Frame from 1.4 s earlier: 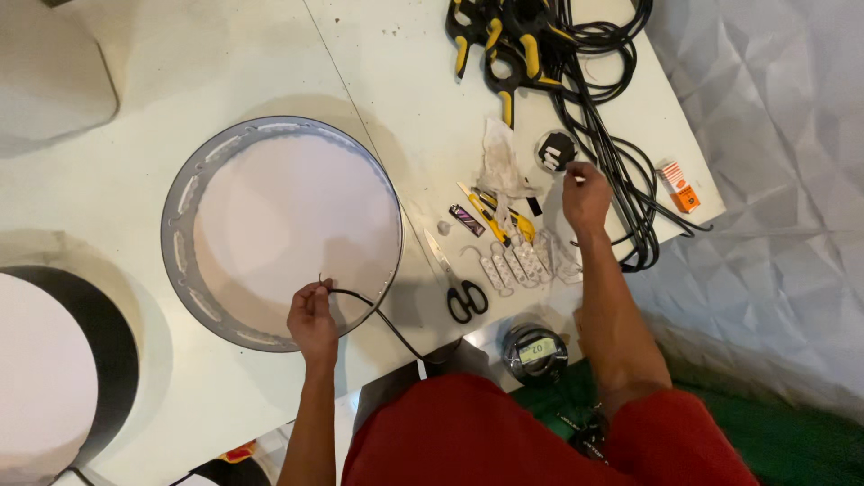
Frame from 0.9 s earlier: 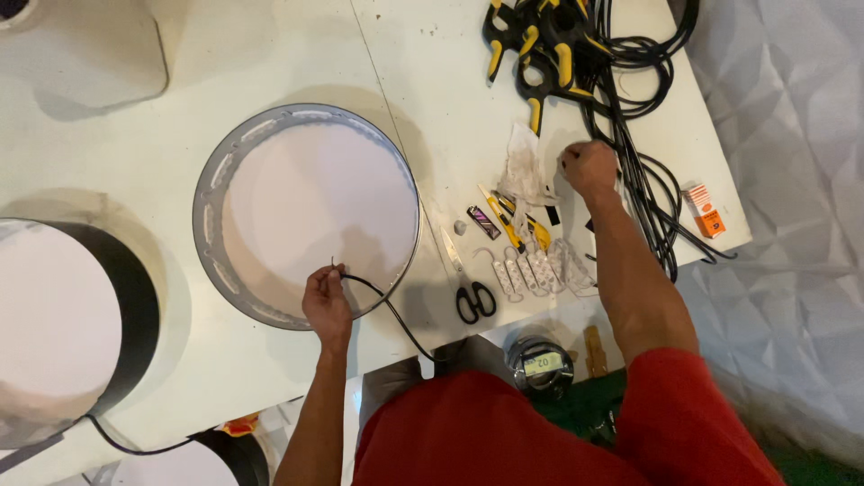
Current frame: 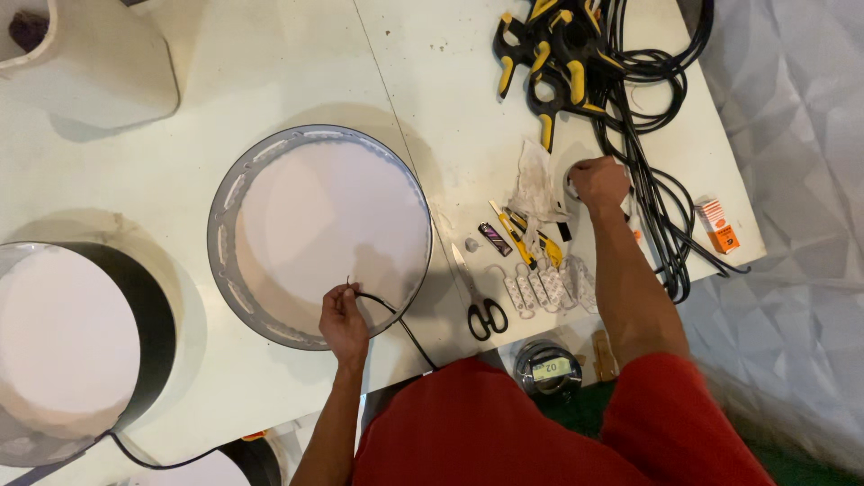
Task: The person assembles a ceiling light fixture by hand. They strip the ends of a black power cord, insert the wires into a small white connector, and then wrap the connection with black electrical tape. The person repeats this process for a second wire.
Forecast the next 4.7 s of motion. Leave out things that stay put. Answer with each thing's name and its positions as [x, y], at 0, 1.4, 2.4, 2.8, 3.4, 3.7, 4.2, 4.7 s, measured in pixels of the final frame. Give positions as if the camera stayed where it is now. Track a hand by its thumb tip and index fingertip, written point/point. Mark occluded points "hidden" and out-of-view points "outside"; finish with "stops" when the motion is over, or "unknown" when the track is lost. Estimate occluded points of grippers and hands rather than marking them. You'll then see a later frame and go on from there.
black power cord: [398, 317] [395, 327] [387, 337] [385, 337] [384, 335] [383, 336] [395, 330] [397, 329]
left hand: [347, 292]/[349, 288] [350, 288]/[355, 283] [359, 297]/[362, 295] [358, 296]/[360, 292] [356, 295]/[360, 291] [359, 296]/[360, 290] [365, 286]/[360, 282] [368, 288]/[364, 284]
right hand: [578, 170]/[576, 170] [409, 272]/[404, 260] [362, 289]/[380, 294] [370, 293]/[355, 287] [352, 278]/[353, 281] [351, 283]/[344, 292] [357, 291]/[371, 289] [361, 294]/[347, 294]

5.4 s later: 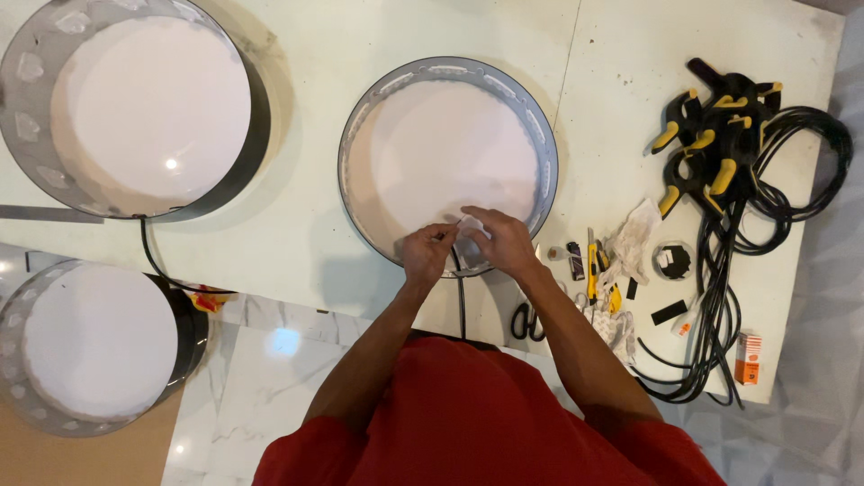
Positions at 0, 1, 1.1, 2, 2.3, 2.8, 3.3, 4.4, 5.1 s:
right hand: [467, 226]/[467, 219] [468, 229]/[468, 231] [470, 226]/[472, 233] [471, 212]/[466, 202] [471, 211]/[466, 200] [467, 223]/[453, 213] [464, 226]/[463, 226] [482, 222]/[485, 212] [479, 225]/[481, 216]

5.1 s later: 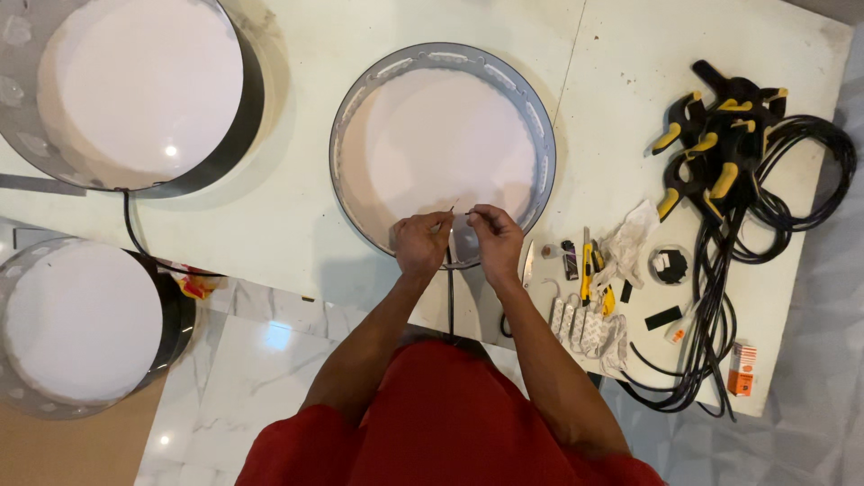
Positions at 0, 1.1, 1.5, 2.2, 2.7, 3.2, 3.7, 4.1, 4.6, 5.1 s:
small black wire sleeve: [468, 213] [463, 215] [455, 215] [449, 217] hidden hidden hidden hidden hidden hidden
right hand: [472, 216]/[475, 207] [467, 216]/[470, 204] [458, 220]/[463, 202] [534, 250]/[530, 241] [650, 310]/[654, 303] [691, 303]/[681, 286] [684, 282]/[676, 252] [680, 276]/[667, 268] [689, 270]/[683, 252] [691, 265]/[685, 251]

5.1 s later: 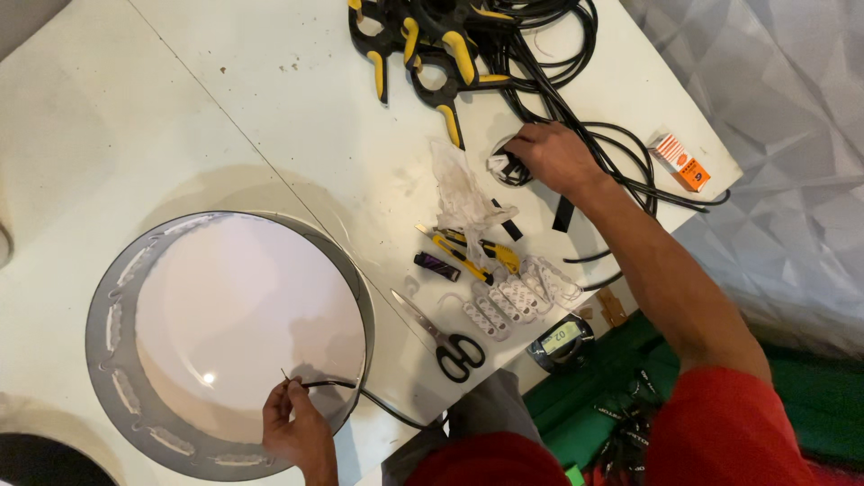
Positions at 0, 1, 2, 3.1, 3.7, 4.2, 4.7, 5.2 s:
black power cord: [365, 392] [361, 392] [349, 407] [342, 431] stops
small black wire sleeve: hidden hidden [482, 211] [298, 364] stops
right hand: [524, 150]/[506, 144] [528, 173]/[519, 175] [484, 218]/[474, 204] [302, 362]/[286, 346] [301, 367]/[280, 348] [301, 368]/[278, 349] stops

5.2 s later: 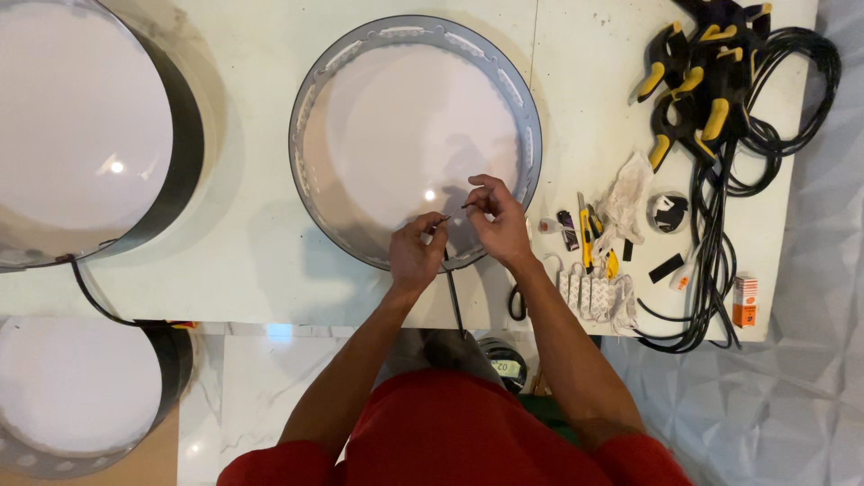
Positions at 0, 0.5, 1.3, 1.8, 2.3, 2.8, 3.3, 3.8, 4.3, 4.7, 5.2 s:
small black wire sleeve: [466, 205] hidden hidden hidden hidden [468, 204] [464, 211] [463, 211] [459, 216] [453, 218] [452, 222]
right hand: [472, 210]/[471, 181] [482, 206]/[476, 200] [462, 222]/[461, 228] [468, 224]/[459, 218] [459, 219]/[464, 227] [475, 208]/[473, 195] [468, 212]/[463, 204] [466, 214]/[467, 200] [462, 218]/[462, 201] [460, 220]/[456, 201] [454, 224]/[453, 202]

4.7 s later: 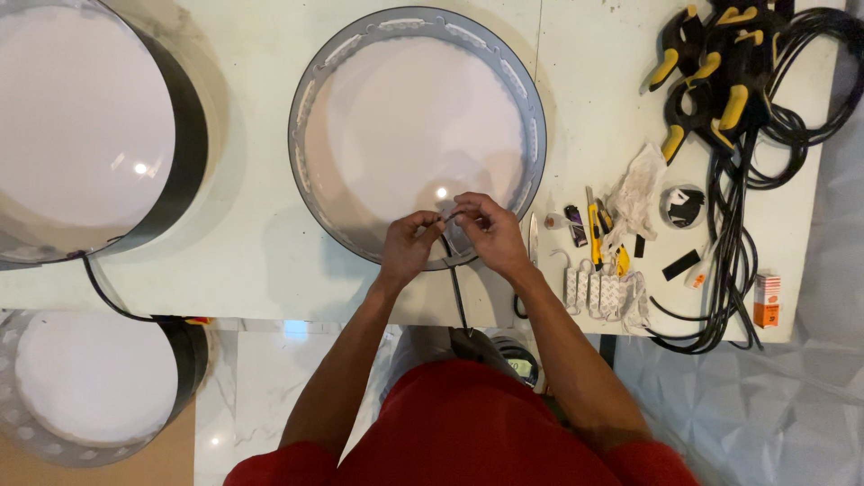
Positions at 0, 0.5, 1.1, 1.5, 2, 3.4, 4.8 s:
left hand: [443, 223]/[447, 223] [444, 224]/[447, 221] [443, 233]/[443, 206] [447, 224]/[450, 210] [445, 222]/[448, 211] [445, 222]/[447, 218] [446, 223]/[448, 220]
right hand: [460, 217]/[456, 198] [454, 221]/[452, 199] [453, 218]/[447, 212] [457, 213]/[451, 213] [451, 213]/[449, 212] [441, 212]/[435, 209] [452, 211]/[454, 215]

